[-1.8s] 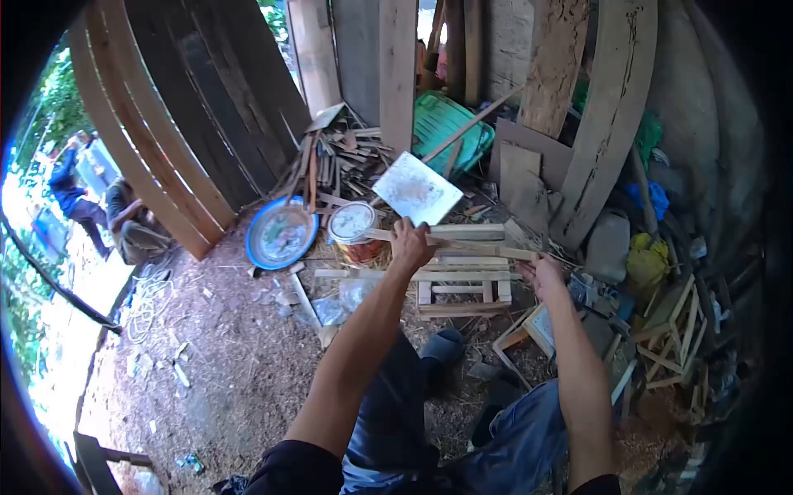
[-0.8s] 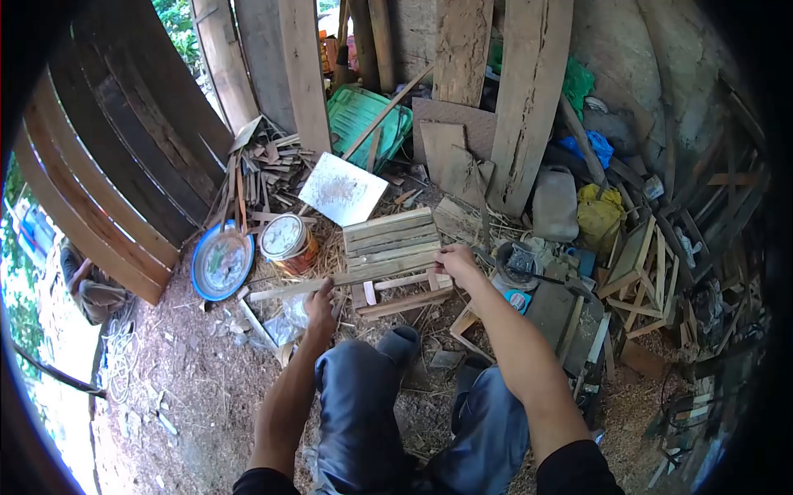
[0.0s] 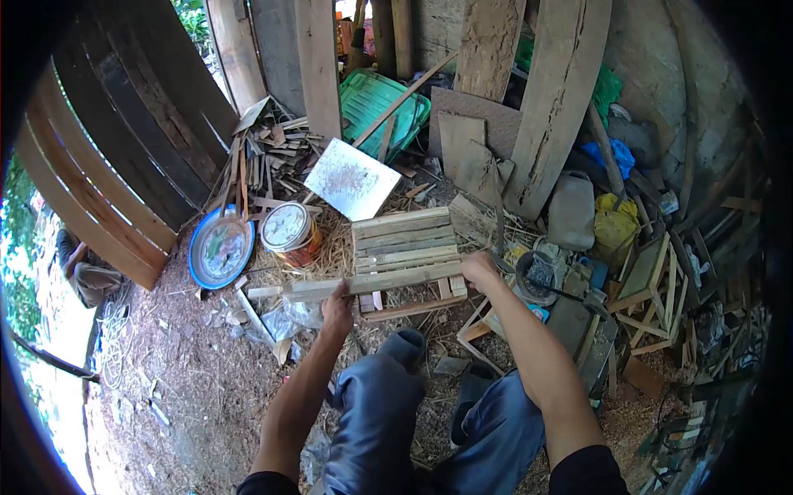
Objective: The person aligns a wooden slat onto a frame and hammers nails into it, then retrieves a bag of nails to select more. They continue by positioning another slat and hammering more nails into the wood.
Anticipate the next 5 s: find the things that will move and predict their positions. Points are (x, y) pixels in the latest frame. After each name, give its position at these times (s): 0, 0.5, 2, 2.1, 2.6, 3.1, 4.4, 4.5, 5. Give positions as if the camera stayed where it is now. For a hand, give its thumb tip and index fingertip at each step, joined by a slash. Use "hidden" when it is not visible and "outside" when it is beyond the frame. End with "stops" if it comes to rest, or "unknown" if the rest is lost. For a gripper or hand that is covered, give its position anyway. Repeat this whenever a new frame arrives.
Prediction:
long thin wooden slat: (375, 281) (380, 262) (378, 269) (378, 268) (374, 267) (374, 262) stops
left hand: (340, 280)/(346, 279) (344, 259)/(350, 256) (358, 284)/(360, 266) (355, 280)/(358, 263) (365, 272)/(357, 280) (355, 258)/(355, 261) stops

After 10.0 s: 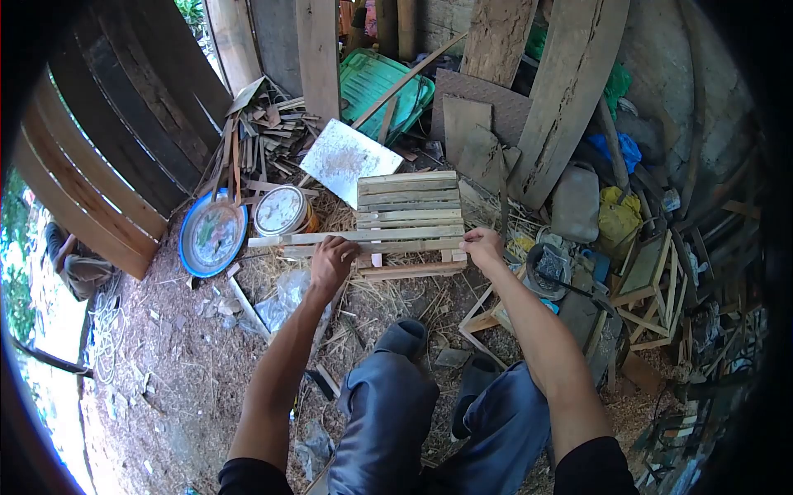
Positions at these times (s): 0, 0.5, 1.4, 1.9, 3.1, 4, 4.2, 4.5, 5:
long thin wooden slat: (373, 247) (374, 247) (373, 247) (373, 247) (563, 311) (553, 308) (558, 307) (559, 303) (553, 297)
hammer with wooden handle: (596, 337) (596, 337) (596, 337) (596, 337) (596, 337) (596, 337) (589, 363) (612, 357) (612, 335)
left hand: (355, 254)/(356, 249) (356, 255)/(357, 249) (354, 256)/(356, 249) (356, 254)/(356, 249) (544, 306)/(556, 297) (581, 346)/(593, 336) (580, 344)/(591, 335) (582, 338)/(593, 329) (572, 318)/(576, 315)
right hand: (460, 244)/(465, 238) (461, 246)/(466, 243) (461, 246)/(467, 243) (460, 245)/(466, 242) (629, 361)/(629, 355) (597, 341)/(601, 342) (597, 341)/(608, 340) (623, 326)/(629, 329) (610, 303)/(616, 301)

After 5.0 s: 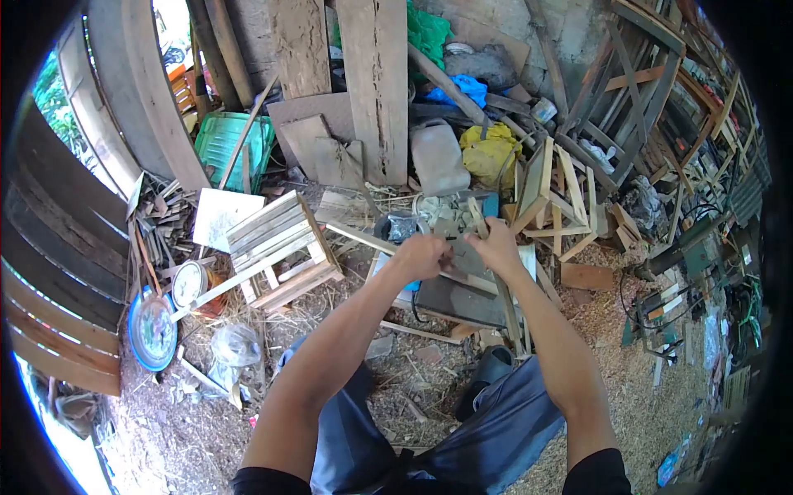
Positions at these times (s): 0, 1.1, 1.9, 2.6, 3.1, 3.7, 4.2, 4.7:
hammer with wooden handle: (494, 262) (436, 235) (463, 241) (464, 244) (492, 249) (521, 340) (516, 357) (510, 361)
small metal nail: hidden hidden hidden hidden (461, 225) (509, 269) (503, 292) (504, 296)
left hand: (437, 266)/(443, 261) (407, 232)/(404, 229) (418, 236)/(416, 229) (437, 211)/(433, 218) (458, 228)/(461, 220) (507, 275)/(507, 268) (501, 290)/(503, 285) (505, 295)/(504, 291)
right hand: (469, 235)/(480, 230) (425, 236)/(432, 223) (448, 238)/(456, 226) (432, 227)/(447, 218) (467, 224)/(477, 221) (518, 322)/(524, 319) (520, 337)/(526, 331) (517, 340)/(520, 336)

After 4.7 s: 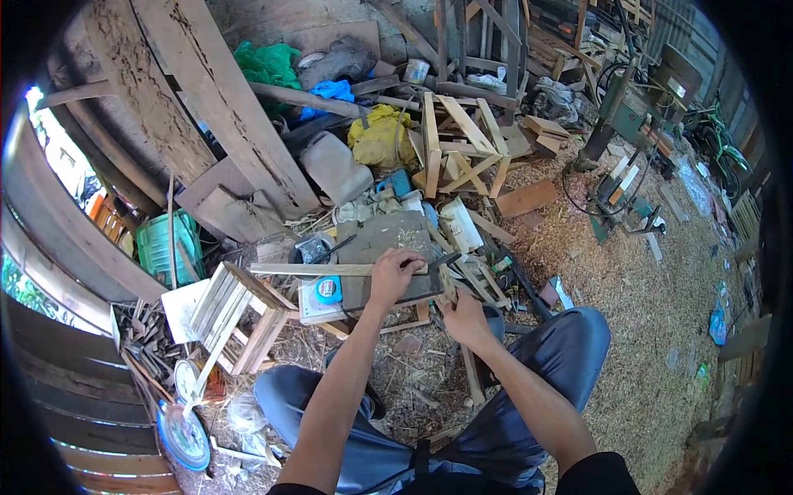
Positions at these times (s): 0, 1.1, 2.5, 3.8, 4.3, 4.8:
hammer with wooden handle: (460, 322) (461, 307) (460, 299) (459, 298) (457, 299) (457, 306)

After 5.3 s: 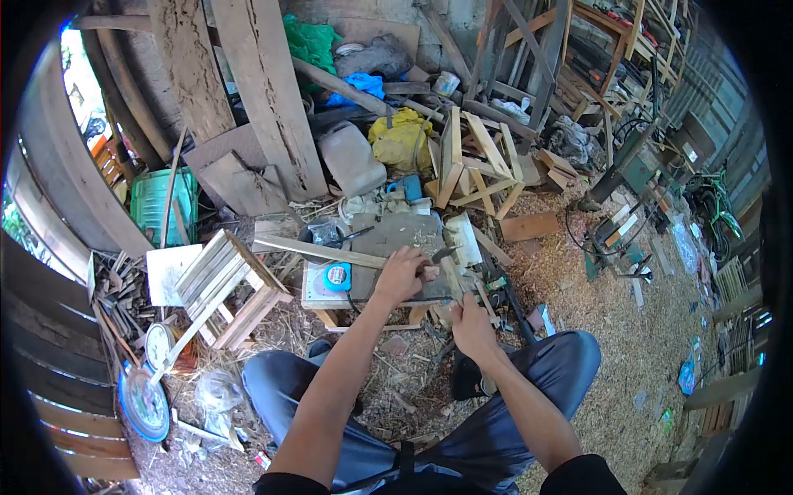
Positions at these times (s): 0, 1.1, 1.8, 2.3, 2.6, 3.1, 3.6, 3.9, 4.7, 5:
hammer with wooden handle: (466, 309) (471, 304) (483, 299) (472, 312) (474, 310) (477, 317) (476, 316) (475, 311) (467, 312) (470, 305)
right hand: (453, 304)/(463, 304) (460, 301)/(468, 299) (474, 275)/(478, 277) (461, 287)/(461, 291) (463, 288)/(463, 289) (464, 301)/(471, 297) (461, 300)/(467, 299) (461, 295)/(461, 298) (461, 285)/(463, 293) (461, 293)/(464, 294)

